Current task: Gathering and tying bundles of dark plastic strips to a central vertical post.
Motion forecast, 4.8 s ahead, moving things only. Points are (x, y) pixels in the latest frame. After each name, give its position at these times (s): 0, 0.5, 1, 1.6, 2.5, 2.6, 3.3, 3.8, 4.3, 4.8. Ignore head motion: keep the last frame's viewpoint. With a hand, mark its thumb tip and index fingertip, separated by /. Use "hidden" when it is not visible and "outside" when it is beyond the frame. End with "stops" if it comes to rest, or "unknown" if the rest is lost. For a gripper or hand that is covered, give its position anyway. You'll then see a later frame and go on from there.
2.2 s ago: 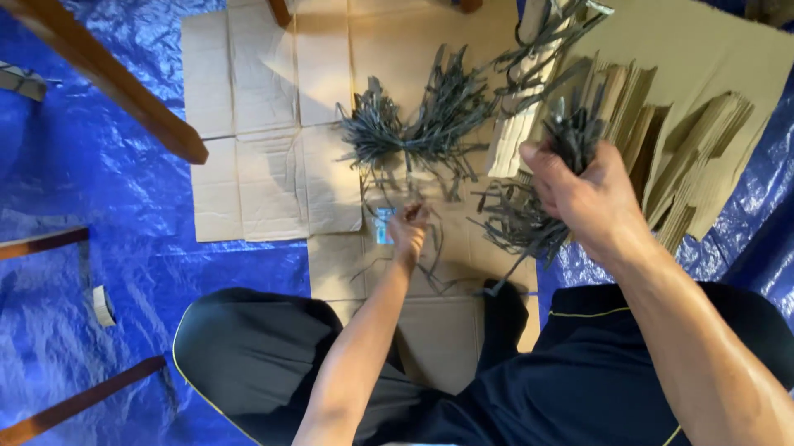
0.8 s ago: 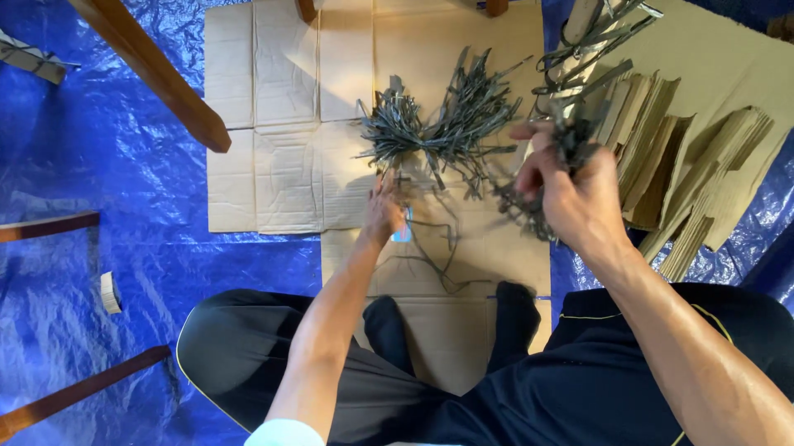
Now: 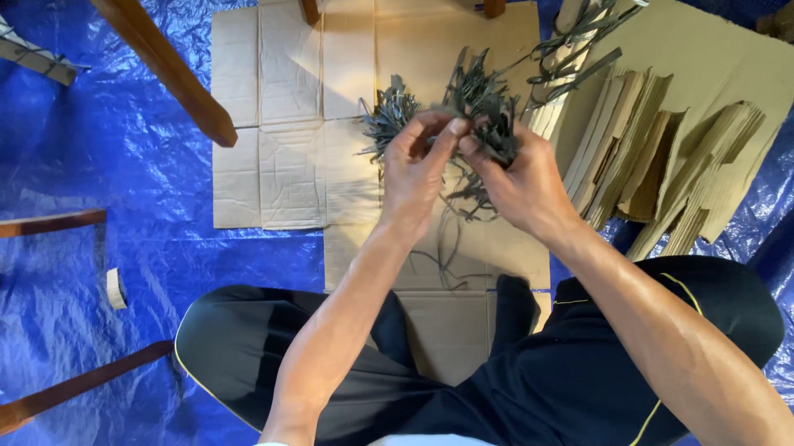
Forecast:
bundle of dark plastic strips: (489, 149) (530, 146) (542, 154) (499, 174) (598, 127) (592, 128) (577, 142) (511, 159) (608, 136) (616, 149)
loose dark plastic strip: (442, 248) (434, 247) (430, 246) (424, 224) hidden hidden hidden hidden hidden hidden
left hand: (455, 128)/(454, 119) (457, 212)/(453, 195) (432, 221)/(421, 209) (411, 174)/(413, 163) (421, 231)/(420, 227) (426, 247)/(429, 239) (415, 205)/(421, 211) (474, 159)/(476, 156) (456, 220)/(451, 204) (426, 226)/(424, 221)
right hand: (463, 142)/(470, 137) (525, 124)/(529, 154) (522, 115)/(529, 147) (476, 144)/(474, 159) (606, 73)/(590, 103) (593, 75)/(588, 101) (551, 116)/(577, 106) (484, 130)/(488, 147) (611, 88)/(596, 126) (610, 86)/(605, 125)

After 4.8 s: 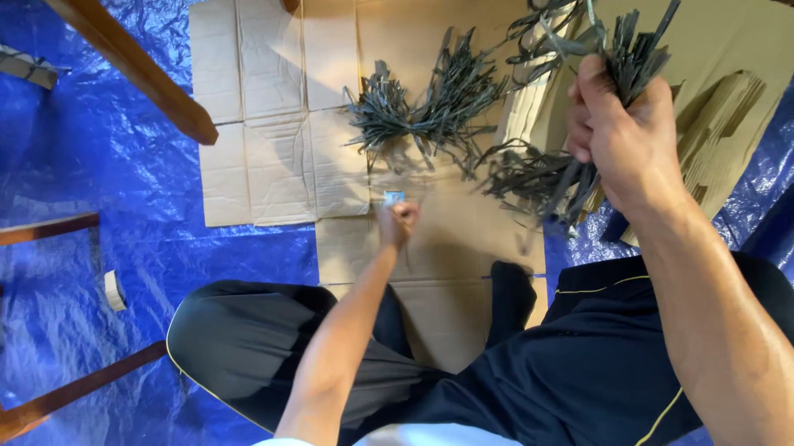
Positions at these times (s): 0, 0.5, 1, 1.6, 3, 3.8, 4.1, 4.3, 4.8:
bundle of dark plastic strips: (593, 130) (522, 140) (436, 129) (398, 120) (351, 75) (360, 79) (376, 100) (381, 106) (388, 100)
dark plastic tying strip: hidden hidden hidden hidden (375, 100) (363, 145) (380, 175) (359, 171) hidden
left hand: (419, 214)/(417, 210) (365, 141)/(369, 131) (405, 155)/(428, 109) (425, 159)/(424, 146) (347, 50)/(371, 62) (327, 50)/(357, 68) (338, 71)/(361, 80) (344, 79)/(364, 88) (341, 77)/(360, 89)
right hand: (585, 63)/(582, 105) (479, 126)/(518, 126) (429, 57)/(436, 109) (375, 58)/(397, 106) (371, 124)/(370, 136) (363, 133)/(357, 151) (386, 117)/(383, 125) (384, 95)/(390, 85) (383, 77)/(373, 74)

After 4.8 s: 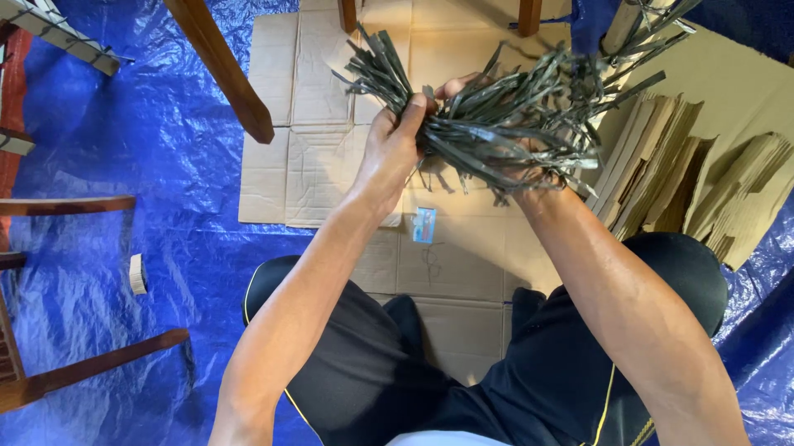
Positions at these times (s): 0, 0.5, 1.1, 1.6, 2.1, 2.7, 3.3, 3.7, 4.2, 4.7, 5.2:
bundle of dark plastic strips: (462, 124) (479, 128) (429, 121) (470, 172) (463, 201) (463, 223) (463, 223) (463, 223) (472, 225) (472, 229) (467, 224)
dark plastic tying strip: hidden hidden hidden (475, 151) (469, 187) (459, 214) (447, 213) (448, 216) (468, 222) stops
left hand: (418, 97)/(431, 110) (445, 107)/(463, 103) (419, 88)/(420, 95) (475, 152)/(473, 152) (468, 189)/(468, 192) (442, 221)/(440, 218) (429, 205)/(418, 212) (428, 208)/(421, 211) (464, 234)/(465, 223) (444, 228)/(441, 228) (468, 232)/(448, 228)
right hand: (466, 102)/(453, 98) (451, 87)/(453, 99) (438, 267)/(439, 271) (480, 144)/(471, 141) (478, 189)/(475, 192) (481, 205)/(478, 207) (478, 215)/(473, 219) (476, 218)/(468, 217) (477, 213)/(462, 214) (479, 209)/(469, 210) (477, 211)/(479, 214)

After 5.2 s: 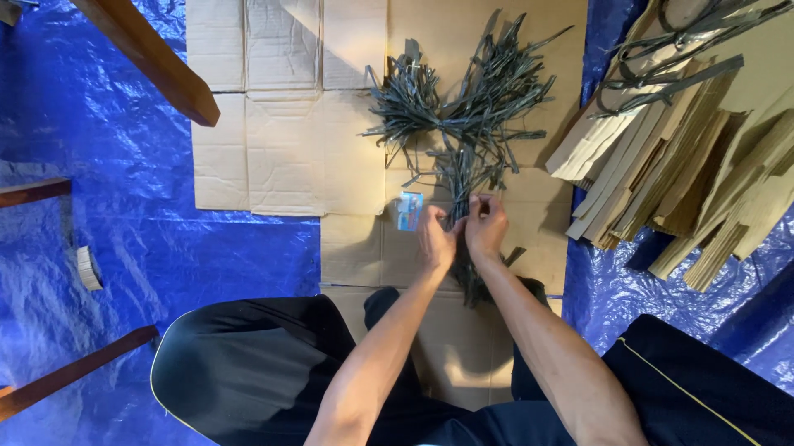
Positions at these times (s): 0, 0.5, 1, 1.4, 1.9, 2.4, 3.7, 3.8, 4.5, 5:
dark plastic tying strip: (464, 213) (452, 199) (461, 185) (456, 187) (448, 189) (457, 191) (459, 204) (459, 207) (455, 210) (451, 200)
left hand: (465, 219)/(442, 214) (446, 203)/(441, 199) (467, 189)/(459, 178) (460, 203)/(455, 177) (444, 191)/(444, 181) (453, 189)/(448, 189) (453, 204)/(450, 211) (455, 208)/(452, 211) (418, 205)/(422, 206) (428, 194)/(428, 194)
right hand: (476, 196)/(478, 199) (461, 195)/(462, 191) (460, 196)/(458, 189) (467, 188)/(462, 193) (459, 194)/(458, 196) (465, 194)/(471, 188) (467, 217)/(470, 211) (466, 218)/(469, 212) (496, 205)/(501, 210) (462, 199)/(463, 196)

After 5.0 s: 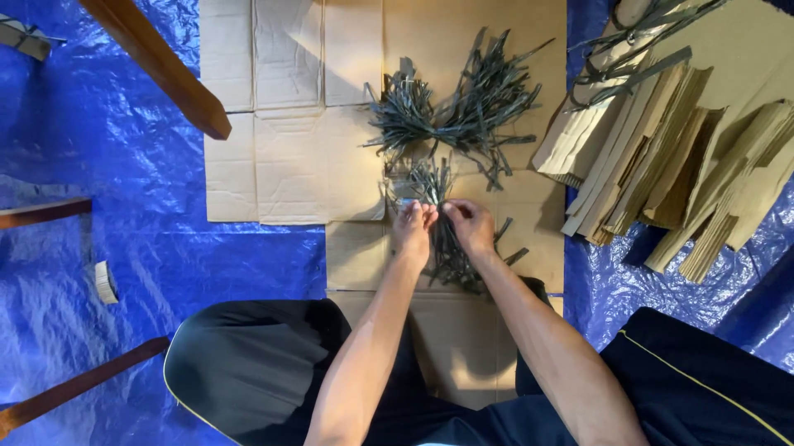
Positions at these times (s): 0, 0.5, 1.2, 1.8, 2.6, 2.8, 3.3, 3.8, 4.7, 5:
bundle of dark plastic strips: (444, 221) (424, 191) (411, 194) (407, 224) (439, 217) (440, 204) (441, 207) (438, 186) (448, 206) (439, 191)
dark plastic tying strip: (439, 208) (422, 195) (396, 178) (409, 183) (421, 189) (420, 186) (432, 180) (417, 180) (429, 188) (423, 197)
left hand: (417, 204)/(417, 204) (407, 186)/(404, 180) (377, 172)/(365, 162) (398, 169)/(397, 152) (420, 195)/(418, 159) (426, 195)/(418, 169) (421, 182)/(427, 165) (397, 176)/(396, 173) (437, 205)/(426, 183) (447, 199)/(427, 171)
right hand: (448, 206)/(449, 204) (437, 199)/(442, 197) (413, 186)/(414, 178) (420, 188)/(415, 188) (431, 203)/(431, 188) (436, 202)/(434, 186) (436, 189)/(449, 186) (437, 191)/(452, 186) (444, 172)/(455, 175) (430, 185)/(442, 179)

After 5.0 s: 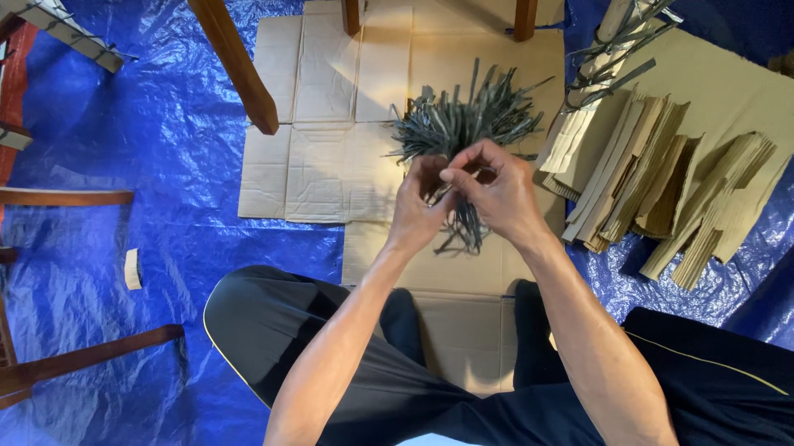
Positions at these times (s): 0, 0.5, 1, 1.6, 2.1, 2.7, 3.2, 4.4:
bundle of dark plastic strips: (459, 171) (443, 167) (444, 162) (439, 173) (429, 172) (453, 166) (445, 192) (505, 113)
dark plastic tying strip: (443, 183) (443, 152) (440, 159) (428, 173) (421, 174) (447, 170) (456, 167) (503, 101)
left hand: (462, 189)/(446, 166) (439, 170)/(420, 154) (430, 165)/(425, 158) (414, 167)/(412, 162) (407, 162)/(402, 154) (449, 173)/(445, 164) (462, 174)/(465, 141) (485, 113)/(508, 90)
right hand: (450, 170)/(460, 166) (469, 151)/(468, 153) (451, 166)/(456, 166) (446, 183)/(451, 176) (435, 179)/(437, 175) (447, 175)/(445, 164) (468, 167)/(462, 164) (513, 110)/(529, 105)

